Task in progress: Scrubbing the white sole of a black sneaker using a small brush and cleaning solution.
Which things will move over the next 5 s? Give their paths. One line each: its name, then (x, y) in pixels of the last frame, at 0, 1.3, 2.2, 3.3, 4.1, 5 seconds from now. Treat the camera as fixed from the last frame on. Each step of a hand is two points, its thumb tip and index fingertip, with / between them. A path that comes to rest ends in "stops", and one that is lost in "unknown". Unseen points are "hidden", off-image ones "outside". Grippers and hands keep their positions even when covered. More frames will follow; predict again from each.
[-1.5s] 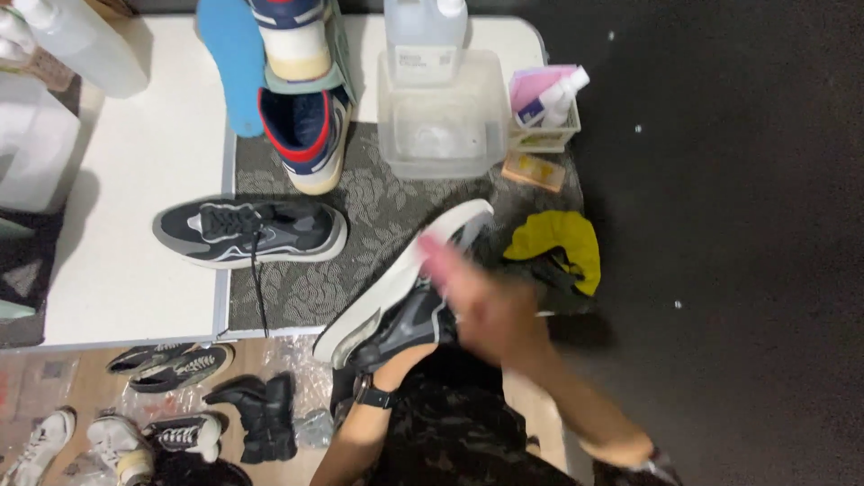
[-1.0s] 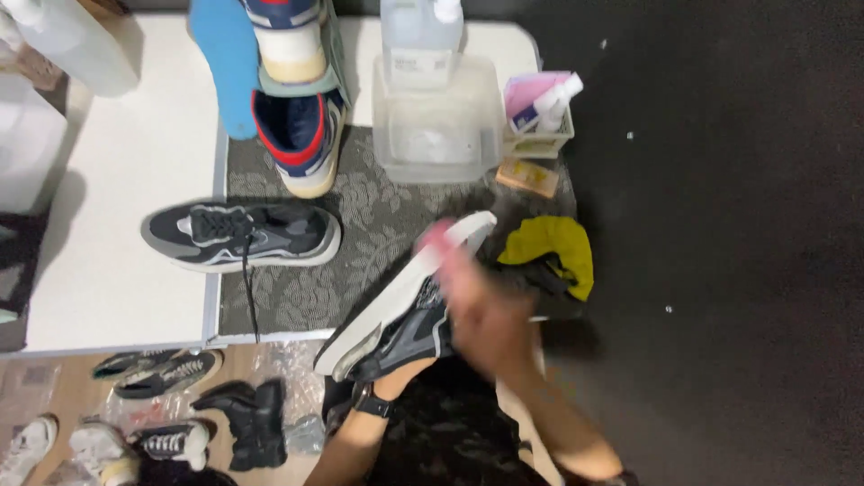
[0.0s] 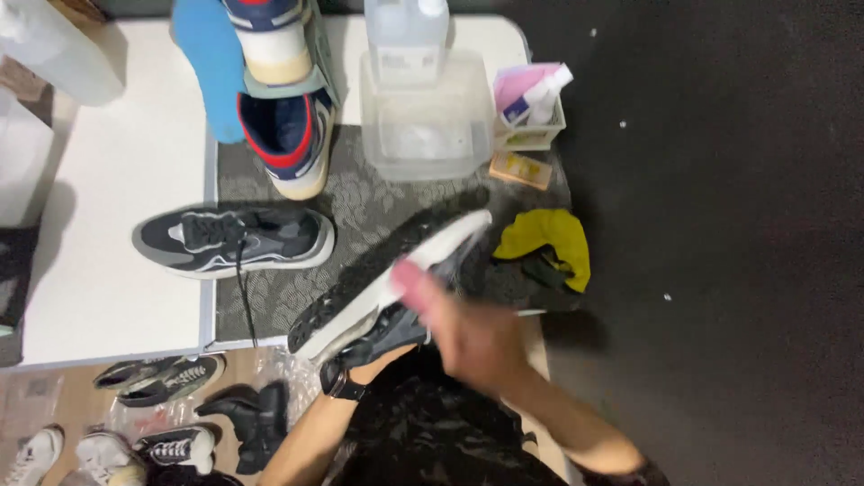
black sneaker with white sole: (389, 300) (403, 276) (407, 285) (419, 268) (437, 269) (431, 298)
small pink brush: (412, 283) (483, 236) (423, 295) (484, 239) (447, 228) (460, 256)
left hand: (404, 326)/(402, 329) (404, 335)/(402, 339) (407, 335)/(405, 339) (414, 306)/(412, 309) (422, 256)/(420, 262) (424, 234)/(431, 269)
right hand: (447, 273)/(433, 233) (477, 284)/(473, 255) (436, 313)/(420, 285) (501, 253)/(493, 257) (463, 237)/(464, 251) (476, 254)/(485, 276)

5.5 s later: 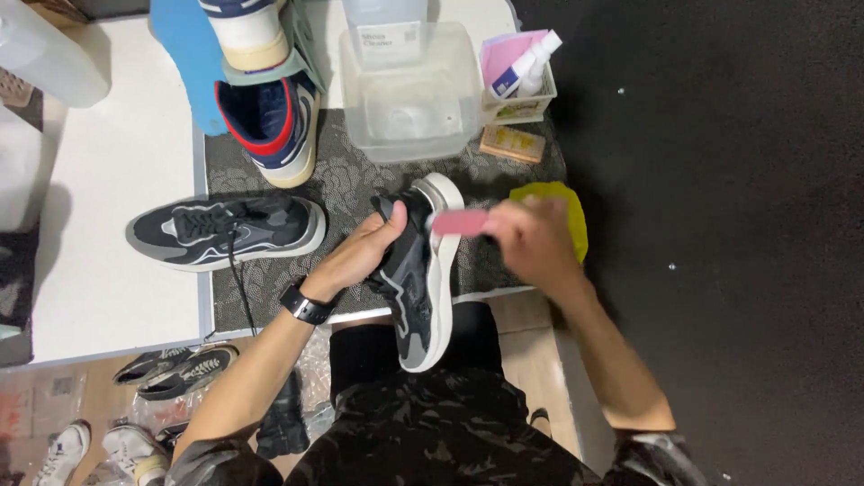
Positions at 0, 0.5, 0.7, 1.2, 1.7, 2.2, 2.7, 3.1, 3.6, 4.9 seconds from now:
black sneaker with white sole: (420, 273) (400, 277) (389, 295) (383, 295) (387, 282) (398, 272) (400, 264) (399, 258) (399, 256) (410, 286)
small pink brush: (464, 223) (472, 114) (412, 121) (410, 115) (431, 92) (457, 113) (458, 114) (463, 115) (491, 148) (463, 229)
left hand: (407, 211)/(427, 232) (379, 223)/(395, 247) (384, 230)/(386, 265) (375, 241)/(397, 249) (380, 219)/(395, 237) (444, 204)/(437, 224) (456, 185)/(434, 201) (442, 178)/(435, 195) (438, 176)/(435, 202) (430, 260)/(469, 218)
right hand: (489, 236)/(495, 248) (494, 129)/(503, 138) (441, 116)/(443, 122) (433, 101)/(433, 100) (474, 96)/(459, 94) (489, 108)/(473, 107) (493, 109)/(480, 106) (495, 116)/(485, 111) (523, 161)/(519, 160) (478, 211)/(484, 215)

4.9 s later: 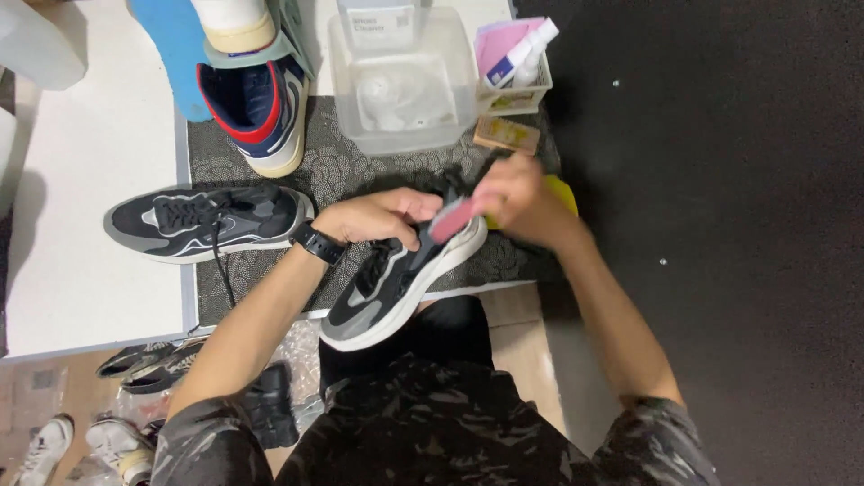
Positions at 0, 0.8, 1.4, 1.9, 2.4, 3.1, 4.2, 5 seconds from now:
black sneaker with white sole: (401, 277) (408, 281) (415, 289) (416, 289) (415, 295) (448, 257) (435, 187) (445, 207)
small pink brush: (455, 219) (449, 230) (451, 256) (488, 225) (479, 250) (463, 270) (478, 215) (485, 198)
left hand: (421, 250)/(461, 207) (414, 244)/(464, 227) (459, 204)/(473, 217) (479, 206)/(468, 210) (482, 204)/(461, 229) (424, 235)/(438, 270) (426, 206)/(437, 195) (478, 229)/(475, 202)
right hand: (470, 200)/(477, 204) (465, 220)/(479, 227) (468, 247)/(477, 252) (496, 234)/(498, 240) (506, 242)/(507, 246) (481, 277)/(479, 278) (503, 218)/(501, 253) (525, 158)/(552, 190)

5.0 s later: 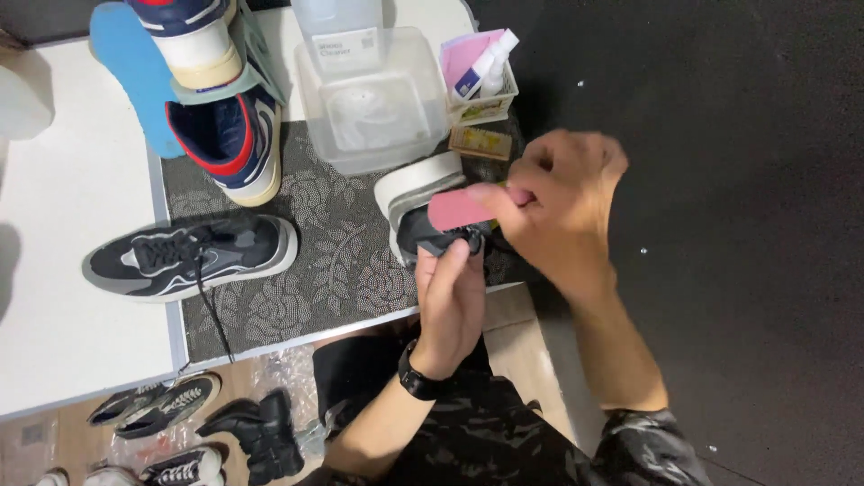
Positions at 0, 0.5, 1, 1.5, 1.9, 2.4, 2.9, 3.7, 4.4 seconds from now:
black sneaker with white sole: (427, 219) (440, 225) (447, 227) (435, 226) (436, 223) (447, 223) (450, 218) (444, 213) (438, 208)
small pink brush: (466, 207) (485, 193) (489, 193) (494, 226) (501, 233) (477, 233) (480, 215) (475, 203) (453, 218)
left hand: (462, 238)/(456, 212) (465, 256)/(469, 246) (486, 256)/(459, 297) (484, 265)/(445, 302) (476, 262)/(467, 292) (511, 249)/(494, 256) (522, 236)/(505, 267) (515, 230)/(501, 250) (496, 228)/(493, 230)
right hand: (501, 165)/(530, 194) (496, 145)/(548, 191) (509, 152)/(524, 179) (517, 152)/(539, 190) (526, 157)/(553, 204) (508, 154)/(536, 192) (492, 142)/(513, 166) (496, 158)/(523, 163) (485, 191)/(488, 199)

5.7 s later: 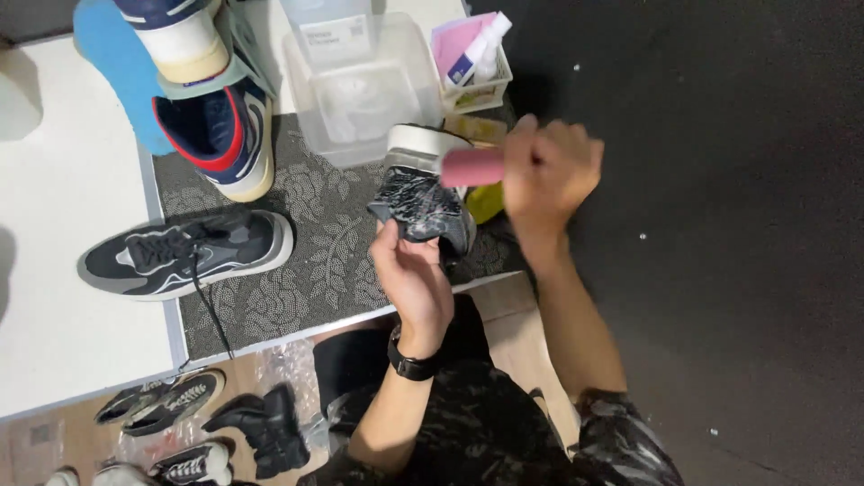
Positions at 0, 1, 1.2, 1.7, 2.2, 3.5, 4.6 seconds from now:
black sneaker with white sole: (425, 192) (410, 200) (421, 200) (429, 207) (427, 200) (438, 227) (432, 231)
small pink brush: (473, 167) (462, 207) (468, 180) (466, 177) (465, 179) (467, 157) (431, 214)
left hand: (392, 225)/(390, 195) (381, 205)/(389, 195) (400, 216)/(408, 210) (412, 222)/(425, 222) (429, 201)/(428, 214) (473, 221)/(464, 214) (496, 199)/(474, 217)
right hand: (522, 131)/(512, 185) (497, 185)/(475, 236) (506, 155)/(485, 213) (496, 153)/(476, 205) (489, 150)/(469, 192) (486, 70)/(517, 119) (429, 157)/(445, 178)

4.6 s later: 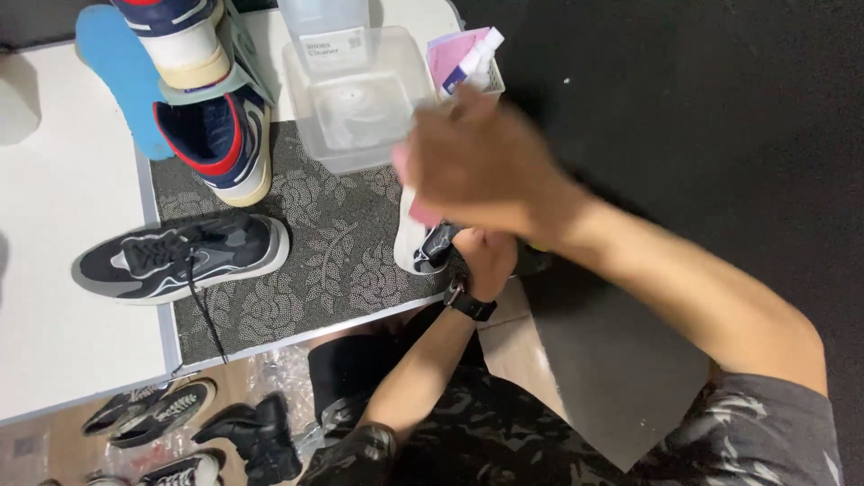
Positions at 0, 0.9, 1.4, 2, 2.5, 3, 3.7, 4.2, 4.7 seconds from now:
black sneaker with white sole: (427, 232) (429, 225) (421, 226) (436, 217) (411, 230) (413, 230) (389, 221) (380, 223) (365, 226)
small pink brush: (427, 209) (424, 201) (406, 205) (419, 175) (430, 188) (455, 185) (438, 206) (428, 207) (438, 227)
left hand: (489, 201)/(467, 218) (478, 184)/(494, 218) (471, 228)/(479, 220) (466, 231)/(484, 244) (419, 259)/(413, 268) (386, 243)/(379, 287) (358, 227)/(341, 269) (335, 234)/(322, 272) (306, 229)/(299, 273)
right hand: (425, 155)/(441, 175) (407, 142)/(444, 166) (428, 99)/(456, 142) (433, 86)/(466, 137) (466, 114)/(482, 174) (488, 138)/(486, 196) (463, 178)/(456, 231) (455, 175)/(460, 227) (464, 195)/(471, 241)

